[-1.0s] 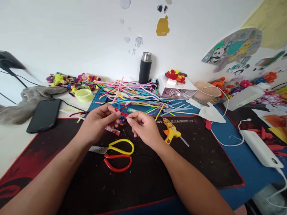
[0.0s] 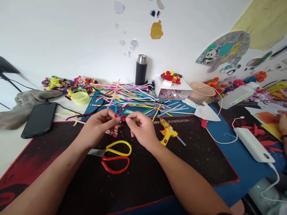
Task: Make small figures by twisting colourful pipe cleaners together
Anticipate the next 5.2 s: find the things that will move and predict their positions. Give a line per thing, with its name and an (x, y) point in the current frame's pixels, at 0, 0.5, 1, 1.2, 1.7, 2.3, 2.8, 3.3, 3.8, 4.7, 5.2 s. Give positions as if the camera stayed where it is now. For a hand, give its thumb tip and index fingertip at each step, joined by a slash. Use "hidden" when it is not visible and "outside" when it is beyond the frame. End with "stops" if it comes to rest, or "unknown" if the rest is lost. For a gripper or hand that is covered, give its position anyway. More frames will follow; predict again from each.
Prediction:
right hand: (126, 119)/(127, 121) (126, 127)/(126, 129) (123, 121)/(125, 124) (123, 120)/(126, 122) (126, 119)/(128, 123) (124, 122)/(125, 125) (124, 120)/(126, 121) (126, 119)/(128, 121) (126, 124)/(126, 126) (124, 120)/(126, 122) (126, 121)/(126, 124)

